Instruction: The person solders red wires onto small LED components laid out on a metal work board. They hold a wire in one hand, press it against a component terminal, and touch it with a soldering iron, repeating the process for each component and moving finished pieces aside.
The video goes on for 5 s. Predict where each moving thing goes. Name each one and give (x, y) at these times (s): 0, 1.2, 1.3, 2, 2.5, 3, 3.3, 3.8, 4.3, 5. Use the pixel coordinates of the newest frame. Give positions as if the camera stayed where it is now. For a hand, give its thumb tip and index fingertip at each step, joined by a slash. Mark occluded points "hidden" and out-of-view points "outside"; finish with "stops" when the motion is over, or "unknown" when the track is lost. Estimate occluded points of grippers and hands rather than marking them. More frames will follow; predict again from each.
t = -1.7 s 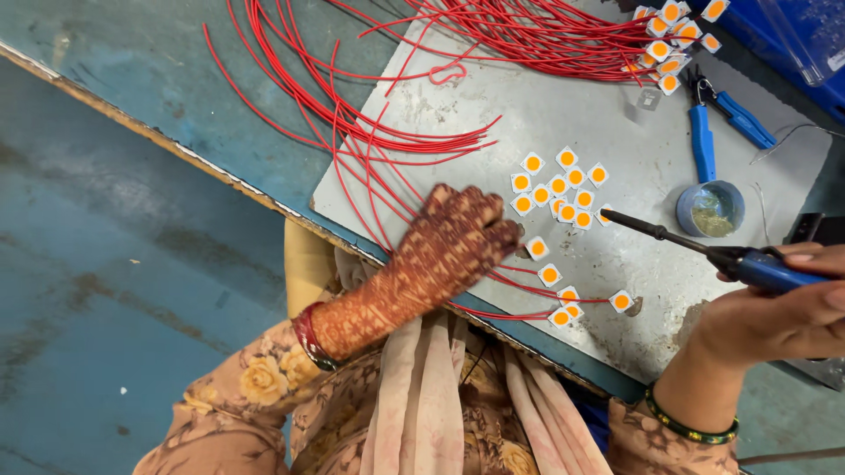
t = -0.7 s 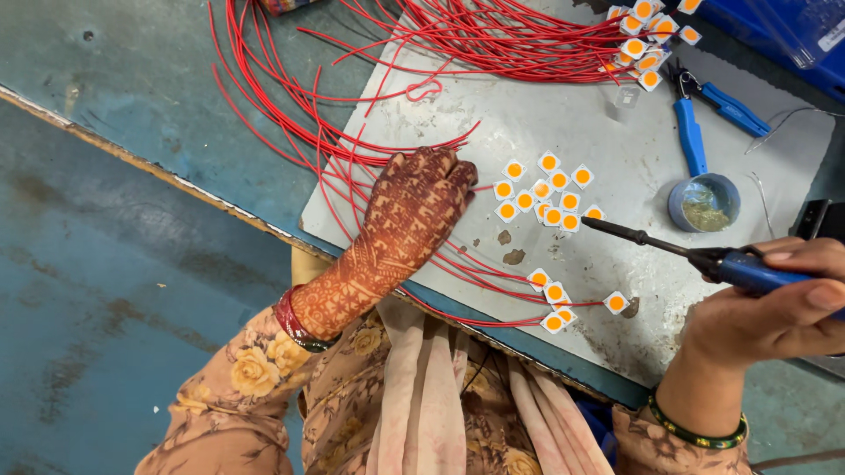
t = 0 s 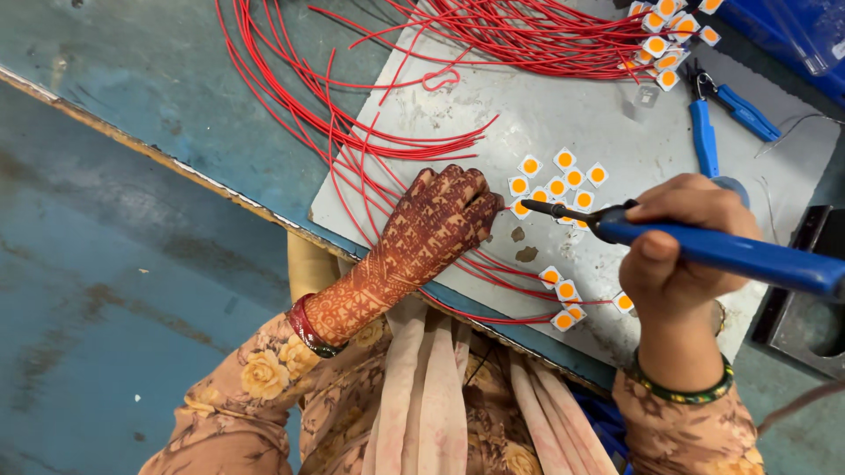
blue soldering iron: (687, 243) (647, 246) (644, 246) (713, 242) (742, 243) (732, 244) (725, 244) (732, 241) (737, 243) (693, 231)
white and orange LED chip: (520, 208) (520, 208) (520, 208) (520, 208) (569, 280) (568, 264) stops
red wire: (380, 198) (382, 202) (382, 203) (382, 201) (435, 228) (487, 252) stops
red wire: hidden hidden hidden hidden hidden (350, 133) (345, 134) (388, 153) (377, 154) (372, 190)
left hand: (486, 230)/(498, 203) (489, 230)/(501, 203) (489, 229)/(501, 204) (490, 225)/(499, 202) (518, 270)/(537, 249) (442, 163)/(453, 137) (427, 159)/(432, 139) (502, 189)/(505, 168) (479, 191)/(504, 160) (466, 229)/(482, 205)
right hand: (649, 242)/(662, 206) (602, 230)/(625, 209) (596, 229)/(618, 214) (770, 265)/(752, 227) outside/(802, 256) (824, 275)/(770, 248) (819, 266)/(768, 243) (830, 266)/(778, 243) (832, 272)/(780, 248) (712, 247)/(704, 203)

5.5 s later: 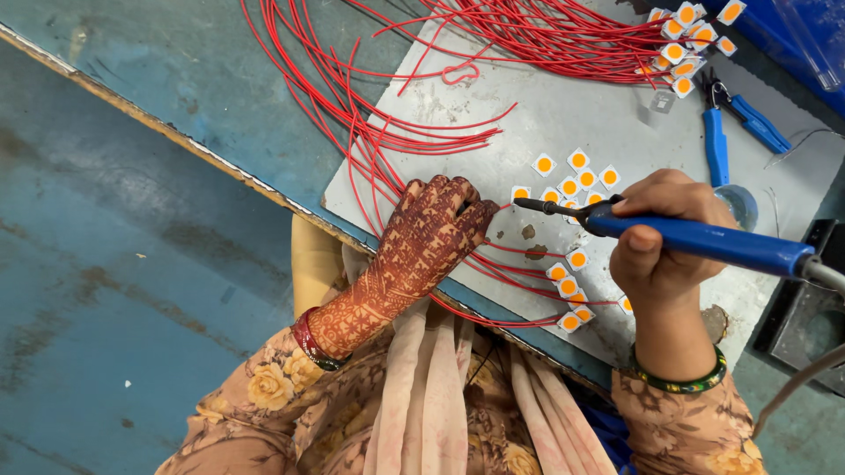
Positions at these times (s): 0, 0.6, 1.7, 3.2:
blue soldering iron: (663, 232) (661, 236) (669, 244) (662, 261)
left hand: (480, 230)/(491, 209) (482, 231)/(493, 206) (485, 234)/(506, 205) (489, 235)/(509, 207)
right hand: (632, 235)/(645, 200) (629, 240)/(645, 199) (640, 248)/(660, 210) (620, 261)/(640, 216)

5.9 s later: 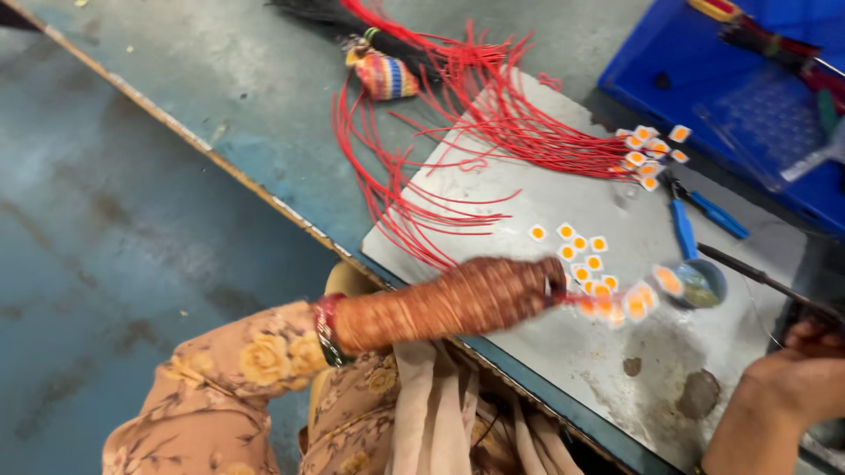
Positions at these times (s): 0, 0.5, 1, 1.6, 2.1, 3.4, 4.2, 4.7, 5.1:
blue soldering iron: (808, 301) (804, 320) (822, 338) (818, 365) (824, 365) (795, 355) (809, 376) (764, 409) (769, 402)
bunch of red wires with LED chips attached: (554, 293) (507, 147) outside hidden hidden hidden hidden hidden hidden
red wire: hidden hidden hidden hidden hidden hidden (391, 191) (426, 239) (430, 266)
white and orange LED chip: hidden hidden hidden hidden hidden (568, 310) (555, 326) stops
right hand: outside/(837, 340) outside/(823, 331) outside/(834, 354) outside/(827, 385) outside outside/(819, 399) outside/(805, 419) outside/(813, 430) outside/(818, 413)

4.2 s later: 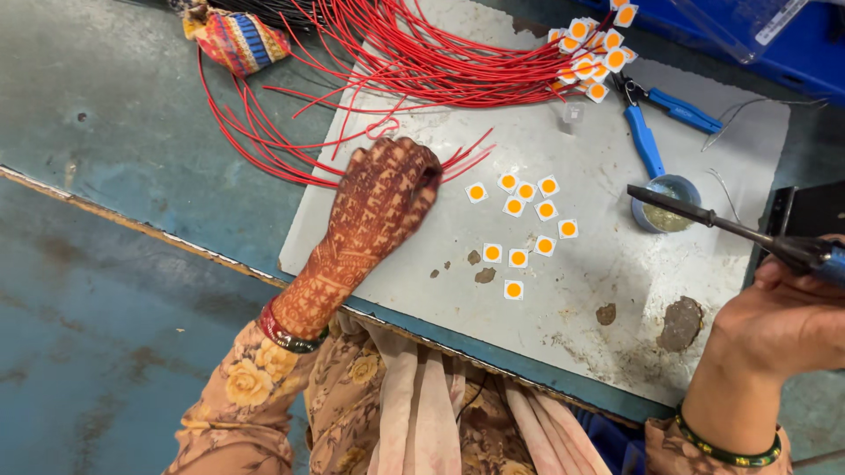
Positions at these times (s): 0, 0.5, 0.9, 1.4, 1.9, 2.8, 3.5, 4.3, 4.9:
blue soldering iron: (799, 252) (753, 300) (757, 297) (688, 339) (661, 356) (664, 357) (613, 388) (691, 350) (660, 364)
red wire: (310, 175) (367, 217) (382, 244) (377, 254) (383, 251) (388, 253) (391, 248) stops
left hand: (429, 188)/(431, 169) (477, 283)/(491, 272) (491, 308)/(497, 291) (491, 305)/(495, 288) (495, 307)/(501, 292) (499, 312)/(506, 290) (505, 308)/(509, 290) (502, 307)/(506, 290) (498, 312)/(510, 291)
right hand: outside/(796, 295) outside/(804, 309) outside/(809, 298) (765, 381)/(728, 318) (666, 375)/(660, 317) (672, 386)/(663, 318) (590, 411)/(605, 348) (730, 390)/(709, 326) (640, 372)/(641, 321)

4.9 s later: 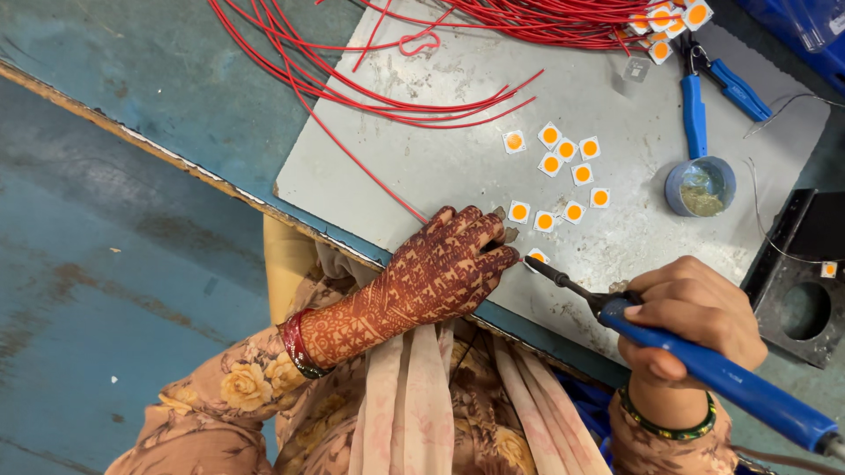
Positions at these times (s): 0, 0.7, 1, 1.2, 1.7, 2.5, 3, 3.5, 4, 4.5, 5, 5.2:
blue soldering iron: (673, 346) (678, 330) (703, 293) (702, 299) (678, 341) (684, 351) (690, 350) (684, 350) (683, 352) (653, 378) (662, 361) (649, 367)
right hand: (661, 352)/(653, 301) (662, 342)/(651, 294) (796, 323)/(761, 283) (786, 331)/(757, 292) (676, 348)/(665, 297) (699, 381)/(695, 323) (726, 384)/(710, 325) (710, 378)/(697, 316) (704, 375)/(691, 318) (640, 374)/(642, 325) (642, 369)/(633, 320) (627, 361)/(627, 317)

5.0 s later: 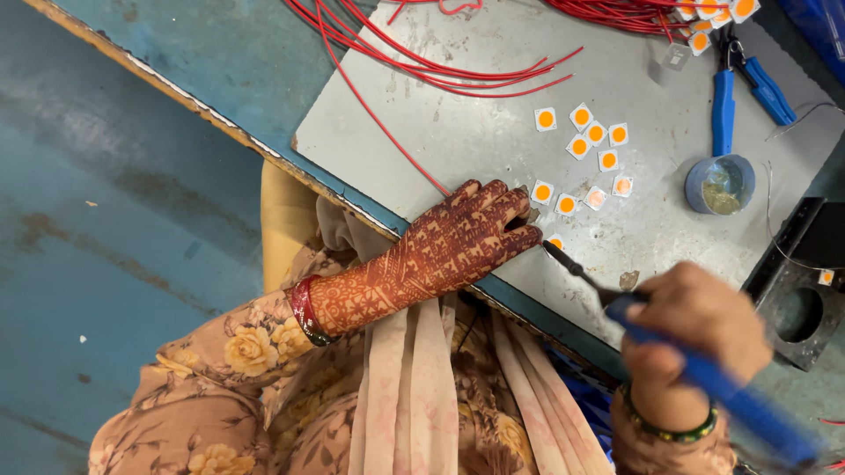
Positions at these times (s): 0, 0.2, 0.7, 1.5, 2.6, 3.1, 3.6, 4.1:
blue soldering iron: (676, 350) (656, 356) (750, 315) (740, 306) (729, 286) (722, 287) (720, 287) (700, 248)
red wire: (416, 168) (415, 164) (414, 163) (411, 176) (402, 158) stops
red wire: hidden hidden hidden hidden (382, 74) (400, 125) (388, 124) (410, 123)
left hand: (507, 248)/(530, 235) (508, 246)/(529, 232) (513, 246)/(530, 230) (487, 263)/(514, 248) (510, 96)/(513, 76) (507, 191)/(515, 172) (498, 176)/(504, 155) (533, 181)/(540, 146)
right hand: (660, 355)/(645, 309) (639, 349)/(635, 307) outside/(803, 325) (818, 349)/(787, 310) (809, 336)/(761, 293) (797, 340)/(758, 291) (789, 337)/(758, 294) (767, 279)/(738, 261)

